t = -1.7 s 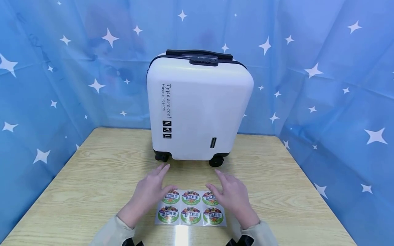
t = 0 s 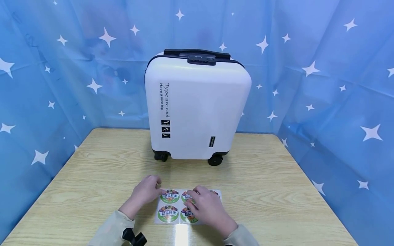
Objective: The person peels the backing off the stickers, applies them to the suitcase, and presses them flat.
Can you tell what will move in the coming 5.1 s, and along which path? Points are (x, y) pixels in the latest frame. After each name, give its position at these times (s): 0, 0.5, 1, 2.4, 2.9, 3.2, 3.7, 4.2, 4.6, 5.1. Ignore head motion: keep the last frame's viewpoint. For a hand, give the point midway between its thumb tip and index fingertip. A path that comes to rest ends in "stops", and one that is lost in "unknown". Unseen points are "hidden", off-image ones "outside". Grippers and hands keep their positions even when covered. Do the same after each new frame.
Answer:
white sheet of oval stickers: (190, 206) (190, 206) (189, 205) (191, 204) (194, 204) (196, 203) (200, 207) (200, 208) stops
colorful oval fruit sticker: (169, 196) (169, 196) (169, 195) (171, 193) (175, 191) (178, 190) (183, 191) (185, 194) stops
left hand: (168, 189) (168, 191) (167, 193) (170, 190) (175, 185) (178, 183) (183, 183) (187, 185) (189, 186) (190, 188)
right hand: (191, 199) (186, 204) (183, 208) (184, 209) (183, 203) (184, 199) (187, 193) stops

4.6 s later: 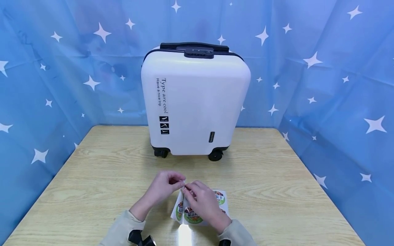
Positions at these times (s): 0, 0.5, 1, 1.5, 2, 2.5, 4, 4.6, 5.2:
white sheet of oval stickers: (198, 206) (198, 206) (197, 206) (200, 205) (204, 200) (205, 196) (199, 196) (194, 200) (194, 203)
colorful oval fruit sticker: (185, 191) (185, 193) (186, 193) (186, 191) (188, 189) (188, 188) (196, 184) (197, 181) (196, 180)
left hand: (189, 182) (190, 184) (189, 183) (188, 183) (186, 182) (185, 181) (175, 182) (171, 183) (171, 184)
right hand: (188, 189) (188, 190) (190, 190) (192, 190) (193, 188) (195, 188) (208, 184) stops

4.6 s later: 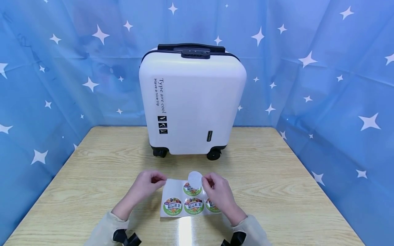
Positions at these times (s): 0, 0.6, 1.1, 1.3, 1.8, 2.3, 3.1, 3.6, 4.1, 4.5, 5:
colorful oval fruit sticker: (196, 180) (195, 179) (194, 174) (194, 172) (192, 166) (194, 161) (191, 155) (190, 154) (188, 154) (188, 158) (187, 161)
left hand: (170, 182) (169, 183) (175, 176) (177, 173) (184, 164) (190, 160) (191, 154) (189, 152) (189, 150) (190, 155) (191, 159)
right hand: (208, 181) (207, 180) (206, 176) (206, 174) (206, 169) (207, 165) (198, 166) (196, 166) (200, 162) (202, 159) (201, 159)

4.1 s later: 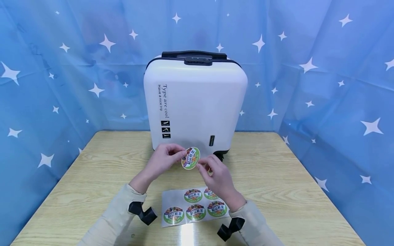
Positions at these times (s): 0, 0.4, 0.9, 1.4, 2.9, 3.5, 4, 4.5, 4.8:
colorful oval fruit sticker: (191, 158) (190, 161) (190, 164) (190, 161) (184, 142) (184, 130) (184, 121) (183, 113) (182, 108)
left hand: (191, 153) (193, 158) (194, 162) (192, 161) (180, 143) (180, 131) (179, 121) (178, 113) (178, 107)
right hand: (203, 166) (204, 163) (204, 162) (202, 164) (200, 143) (199, 132) (199, 123) (197, 114) (197, 110)

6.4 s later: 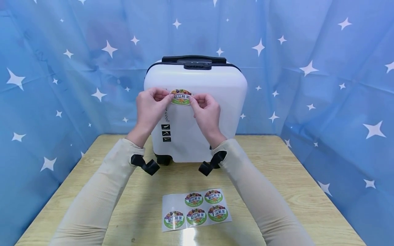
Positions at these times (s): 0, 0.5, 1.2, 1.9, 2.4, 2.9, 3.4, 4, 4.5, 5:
left hand: (176, 95) (176, 94) (174, 94) (170, 98) (176, 95) (177, 99) (179, 105) (179, 107) (181, 107) (183, 113)
right hand: (196, 97) (195, 97) (195, 97) (200, 102) (195, 96) (191, 97) (191, 104) (191, 108) (194, 109) (196, 114)

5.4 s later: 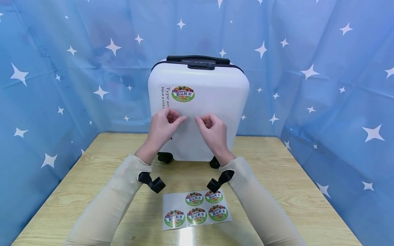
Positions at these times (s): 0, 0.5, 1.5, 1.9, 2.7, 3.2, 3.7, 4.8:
left hand: (187, 118) (187, 130) (189, 151) (190, 159) (189, 180) (189, 192) (187, 197) (187, 198)
right hand: (202, 120) (206, 133) (205, 155) (205, 163) (203, 180) (201, 192) (200, 198) (199, 198)

